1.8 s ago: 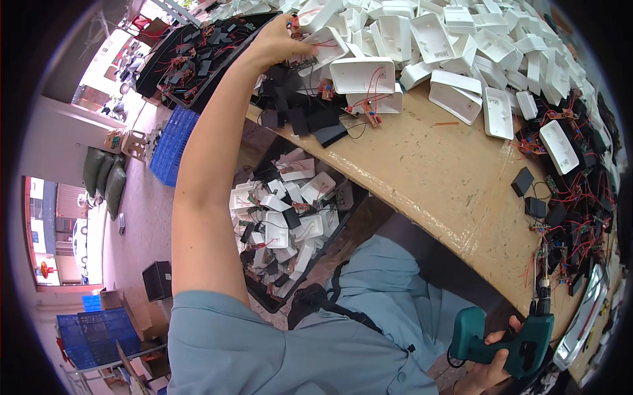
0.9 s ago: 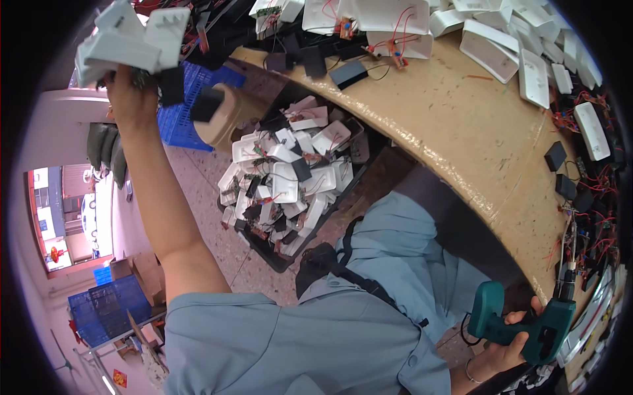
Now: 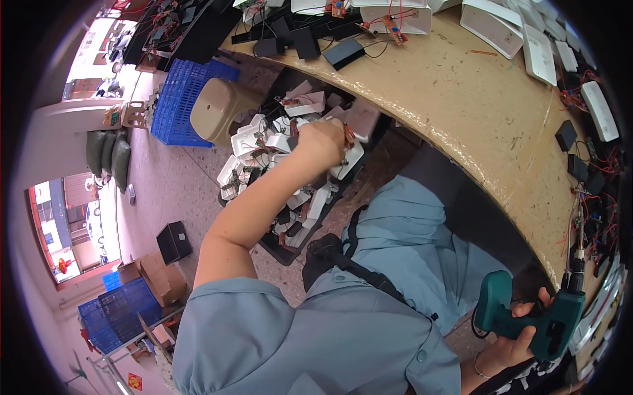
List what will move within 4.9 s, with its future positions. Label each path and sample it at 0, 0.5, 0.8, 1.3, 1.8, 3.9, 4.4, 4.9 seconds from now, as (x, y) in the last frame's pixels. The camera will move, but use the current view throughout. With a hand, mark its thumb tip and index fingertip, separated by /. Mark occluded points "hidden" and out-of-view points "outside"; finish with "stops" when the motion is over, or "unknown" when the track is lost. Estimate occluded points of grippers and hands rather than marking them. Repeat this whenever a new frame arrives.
bunch of wired white casings: (346, 143) (349, 142) (347, 146) (354, 130) (350, 120) stops
bunch of wired white casings: (386, 3) (386, 3) (386, 3) (386, 3) (386, 3) outside (226, 92) (279, 112)
left hand: (341, 148)/(328, 128) (338, 133)/(352, 122) (339, 143)/(345, 139) (352, 139)/(370, 122) outside unknown

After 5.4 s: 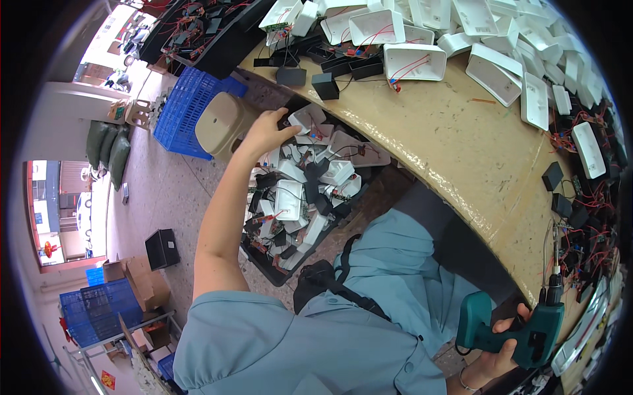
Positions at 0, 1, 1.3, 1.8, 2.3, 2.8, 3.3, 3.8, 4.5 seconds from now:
bunch of wired white casings: (288, 17) (303, 16) (297, 21) (225, 33) (242, 171) (257, 190) (259, 179) (260, 197) (260, 197)
bunch of wired white casings: (366, 27) (366, 27) (366, 27) (366, 27) (366, 27) (366, 27) (366, 27) (366, 27) (347, 21)
left hand: (295, 127)/(283, 111) (301, 13)/(288, 16) (300, 19)/(290, 24) (204, 38)/(217, 27) (233, 187)/(236, 176) (266, 206)/(257, 192) (272, 199)/(260, 170) (327, 29)/(310, 0) (328, 21)/(315, 4)
right hand: (512, 341)/(536, 309) (518, 336)/(542, 309) (518, 337)/(541, 310) (520, 338)/(541, 309) (523, 333)/(545, 299) (517, 334)/(540, 298) (518, 333)/(538, 297) (519, 338)/(542, 304) (519, 336)/(541, 303)

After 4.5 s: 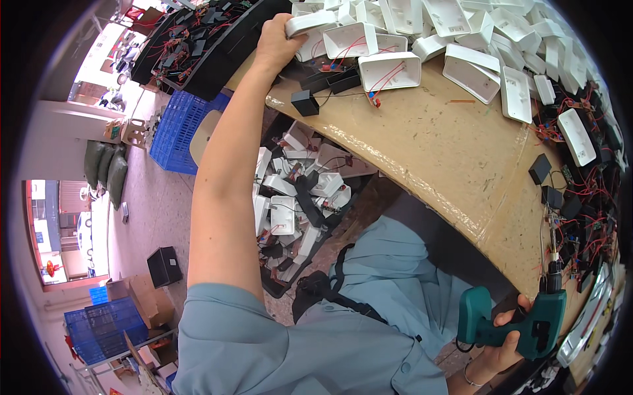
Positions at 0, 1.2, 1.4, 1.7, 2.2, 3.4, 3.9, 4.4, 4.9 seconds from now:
green soldering gun: (528, 327) (530, 326) (531, 323) (532, 324) (528, 327) (526, 328) (525, 323) (524, 318) (523, 312)
bunch of wired white casings: (326, 34) (187, 46) (180, 77) (247, 141) (292, 166) (297, 163) stops
wired white casing: hidden hidden hidden hidden (291, 181) (291, 195) (256, 196) (214, 240) (270, 273)
left hand: (308, 36)/(295, 19) (181, 42)/(167, 39) (171, 72)/(160, 67) (232, 139)/(219, 125) (274, 173)/(268, 152) (271, 193)/(279, 157) (241, 194)/(242, 185) (210, 218)/(219, 214) (265, 272)/(263, 265)
right hand: (515, 333)/(537, 298) (518, 334)/(540, 299) (517, 333)/(538, 296) (520, 332)/(541, 295) (519, 336)/(537, 297) (516, 336)/(535, 298) (514, 332)/(534, 294) (514, 328)/(534, 288) (513, 323)/(533, 278)

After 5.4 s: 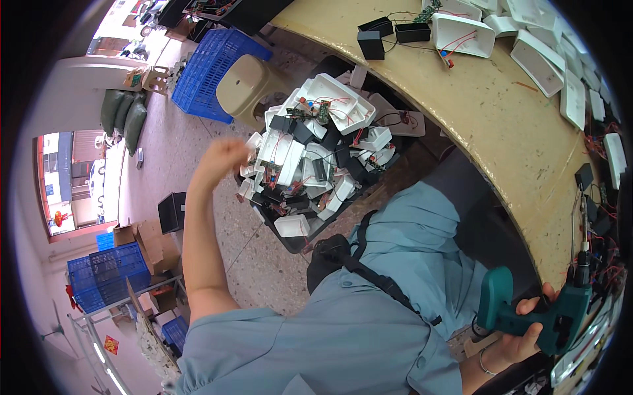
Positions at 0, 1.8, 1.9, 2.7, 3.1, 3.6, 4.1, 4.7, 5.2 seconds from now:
green soldering gun: (549, 319) (548, 316) (549, 317) (548, 333) (548, 332) (546, 331) (548, 332) (557, 309) (558, 302)
bunch of wired white casings: (462, 34) (462, 34) (462, 34) (457, 37) outside (389, 9) outside (196, 159) (269, 213)
left hand: (254, 153)/(254, 155) (264, 213)/(263, 207) (255, 205)/(254, 200) (463, 34)/(463, 9) outside (397, 0)/(395, 1) outside (179, 158)/(195, 139) (259, 214)/(259, 203)
right hand: (539, 328)/(560, 290) (538, 325)/(563, 284) (538, 326)/(564, 285) (538, 340)/(562, 305) (539, 339)/(561, 305) (537, 338)/(561, 305) (539, 338)/(562, 304) (549, 319)/(569, 277) (552, 314)/(575, 265)

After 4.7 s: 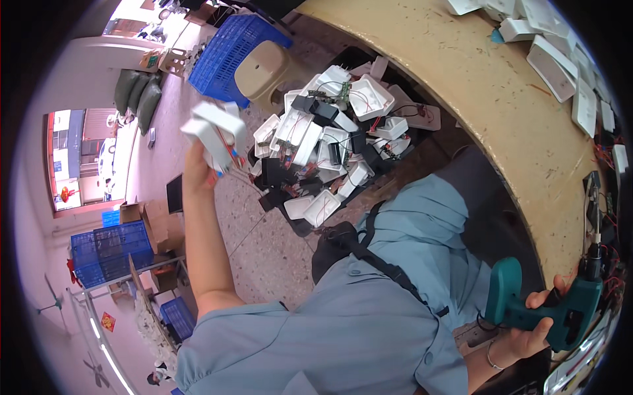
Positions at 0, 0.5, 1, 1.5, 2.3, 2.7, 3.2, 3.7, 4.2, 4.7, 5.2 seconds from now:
green soldering gun: (559, 313) (561, 305) (560, 304) (559, 306) (555, 306) (554, 306) (556, 311) (555, 314) (557, 315) (550, 356) (547, 365)
bunch of wired white casings: (216, 133) (281, 194) (252, 181) (290, 198) (293, 187) (298, 194) (302, 199) (304, 201) (335, 206) stops
empty white plastic casing: (465, 4) (465, 4) (465, 4) (465, 4) (465, 4) (465, 4) (465, 4) (465, 4) (465, 4) (462, 2) (528, 116)
left hand: (199, 130)/(215, 114) (272, 194)/(273, 184) (243, 182)/(245, 166) (289, 210)/(285, 191) (296, 198)/(282, 176) (301, 206)/(286, 186) (300, 211)/(285, 195) (304, 207)/(283, 190) (292, 178)/(271, 159) outside (517, 93)/(527, 86)
right hand: (550, 322)/(572, 283) (555, 315)/(579, 271) (554, 315)/(576, 272) (552, 316)/(574, 273) (549, 317)/(571, 273) (548, 316)/(571, 272) (548, 321)/(569, 278) (547, 326)/(570, 279) (546, 331)/(573, 285) (540, 363)/(566, 329) (540, 369)/(561, 341)

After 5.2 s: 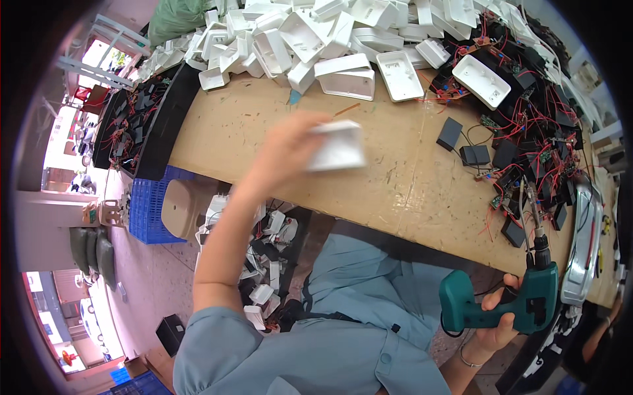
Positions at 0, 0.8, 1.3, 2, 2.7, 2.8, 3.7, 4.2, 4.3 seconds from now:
green soldering gun: (520, 306) (526, 309) (524, 307) (528, 312) (519, 310) (517, 306) (495, 268) (475, 249) (475, 247)
empty white plastic casing: (334, 146) (427, 188) stops
empty white plastic casing: (481, 81) (479, 82) (385, 110) stops
circuit board with wires and black box: hidden (480, 43) (480, 43) (457, 51) (304, 29) (310, 55) (337, 191) stops
left hand: (313, 138)/(319, 122) (470, 97)/(477, 93) (391, 133)/(393, 130) (446, 33)/(441, 32) (275, 1)/outside (299, 35)/(295, 34) (410, 212)/(416, 207) (417, 208)/(424, 203) (417, 208)/(424, 203)
right hand: (511, 318)/(523, 274) (517, 323)/(531, 281) (516, 321)/(528, 278) (519, 325)/(533, 283) (509, 325)/(525, 276) (507, 324)/(520, 272) (502, 282)/(494, 232) (488, 256)/(476, 212) (488, 252)/(475, 210)

